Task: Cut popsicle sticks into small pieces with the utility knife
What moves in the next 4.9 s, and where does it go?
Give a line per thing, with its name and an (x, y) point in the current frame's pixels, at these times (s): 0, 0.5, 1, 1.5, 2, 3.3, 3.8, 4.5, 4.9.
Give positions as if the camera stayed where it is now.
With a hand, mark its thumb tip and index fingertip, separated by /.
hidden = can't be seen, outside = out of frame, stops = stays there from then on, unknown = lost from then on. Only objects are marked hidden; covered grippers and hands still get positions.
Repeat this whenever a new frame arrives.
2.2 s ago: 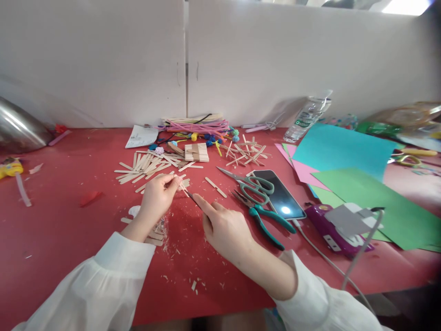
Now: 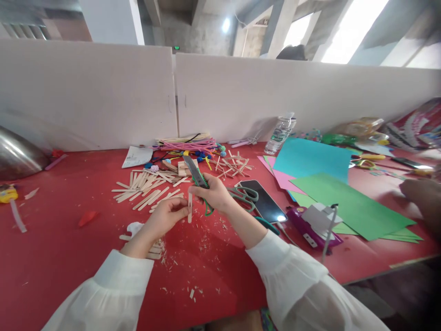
green and gray utility knife: (199, 179) (194, 197) (196, 193) (196, 193) (204, 185) (193, 216) stops
wooden popsicle stick: (190, 207) (178, 200) (179, 197) (177, 198) (182, 197) (172, 200) stops
left hand: (195, 209)/(192, 212) (182, 197)/(178, 200) (178, 194)/(176, 200) (183, 196)/(177, 204) (177, 192)/(177, 193) (171, 196)/(174, 201) stops
right hand: (188, 189)/(196, 185) (184, 207)/(190, 203) (187, 205)/(193, 202) (189, 203)/(196, 202) (194, 197)/(200, 193) (195, 223)/(183, 203) stops

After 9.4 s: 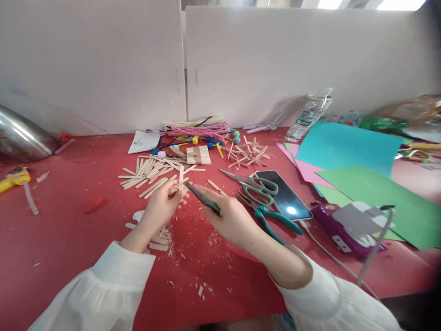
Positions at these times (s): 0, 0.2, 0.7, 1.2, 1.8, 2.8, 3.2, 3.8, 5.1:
green and gray utility knife: (206, 200) (206, 200) (204, 202) (205, 206) (205, 202) (203, 205) (204, 211) (205, 201) (202, 204)
left hand: (186, 189)/(184, 184) (186, 188)/(184, 189) (186, 188)/(182, 190) (187, 189)/(182, 193) stops

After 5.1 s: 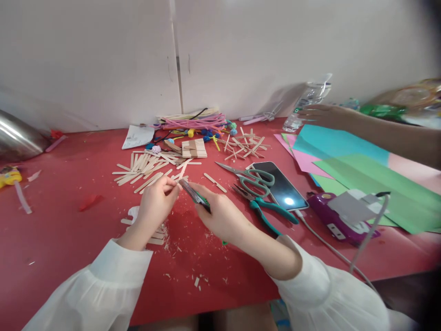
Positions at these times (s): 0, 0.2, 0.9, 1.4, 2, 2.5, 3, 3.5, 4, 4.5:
green and gray utility knife: (197, 198) (198, 198) (199, 196) (212, 178) (222, 170) (196, 191) (198, 194) stops
wooden popsicle stick: (181, 176) (182, 175) (181, 176) (188, 180) (200, 192) (165, 167) (173, 169) (173, 171) stops
left hand: (180, 186)/(177, 190) (180, 186)/(178, 190) (181, 185)/(178, 189) (188, 188)/(181, 191) (198, 199)/(198, 205) (175, 178)/(175, 181) (180, 182)/(178, 185) stops
right hand: (201, 206)/(186, 182) (202, 206)/(186, 182) (203, 205)/(186, 182) (202, 181)/(204, 179) (208, 178)/(212, 176) (198, 201)/(185, 177) stops

